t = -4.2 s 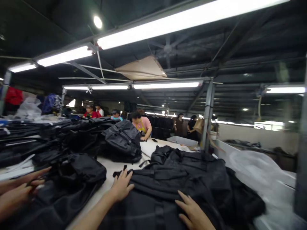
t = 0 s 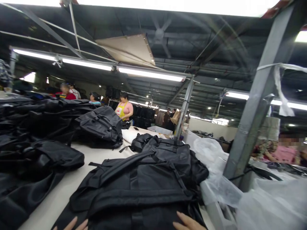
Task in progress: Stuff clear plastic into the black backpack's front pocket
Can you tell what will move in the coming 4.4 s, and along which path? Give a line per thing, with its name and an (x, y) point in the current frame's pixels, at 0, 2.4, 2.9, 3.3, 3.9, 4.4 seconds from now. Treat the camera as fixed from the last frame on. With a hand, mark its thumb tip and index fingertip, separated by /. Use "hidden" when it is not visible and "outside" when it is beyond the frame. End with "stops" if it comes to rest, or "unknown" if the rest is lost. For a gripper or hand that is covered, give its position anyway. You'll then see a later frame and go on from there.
black backpack: hidden hidden (173, 112) (130, 205) (133, 203) (132, 192)

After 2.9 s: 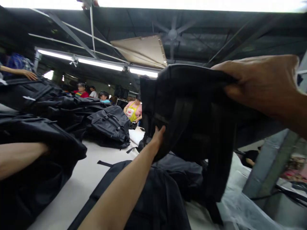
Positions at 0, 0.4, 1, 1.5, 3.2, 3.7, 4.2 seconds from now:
black backpack: (197, 118) (150, 217) (148, 213) (148, 200) (143, 221) outside outside
right hand: (217, 80)/(211, 72) outside outside outside outside outside (154, 211)/(145, 209)

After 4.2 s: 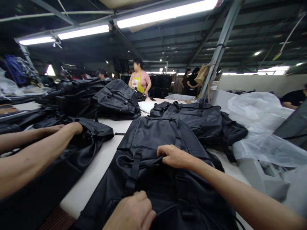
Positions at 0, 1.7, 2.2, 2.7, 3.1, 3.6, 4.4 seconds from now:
black backpack: (156, 176) (148, 162) stops
clear plastic bag: hidden hidden hidden (172, 190) (175, 182) (179, 179) (187, 174)

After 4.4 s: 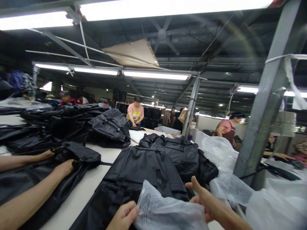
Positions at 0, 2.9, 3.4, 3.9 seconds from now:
black backpack: (139, 182) (139, 182) (136, 189) (140, 197)
clear plastic bag: (168, 211) (153, 222) (147, 222) outside
left hand: (141, 207)/(135, 218) (131, 194)/(138, 204) (136, 193)/(142, 194) outside/(138, 229)
right hand: (192, 176)/(185, 186) outside/(128, 224) unknown

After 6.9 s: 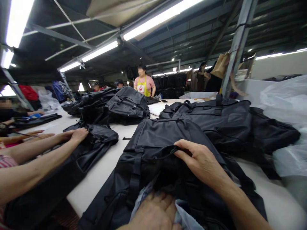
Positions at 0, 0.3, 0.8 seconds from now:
clear plastic bag: (166, 211) (177, 220) hidden
left hand: outside/(176, 207) (180, 205)/(175, 196) unknown
right hand: (176, 151)/(173, 152) (177, 149)/(175, 149) (179, 147)/(175, 146)

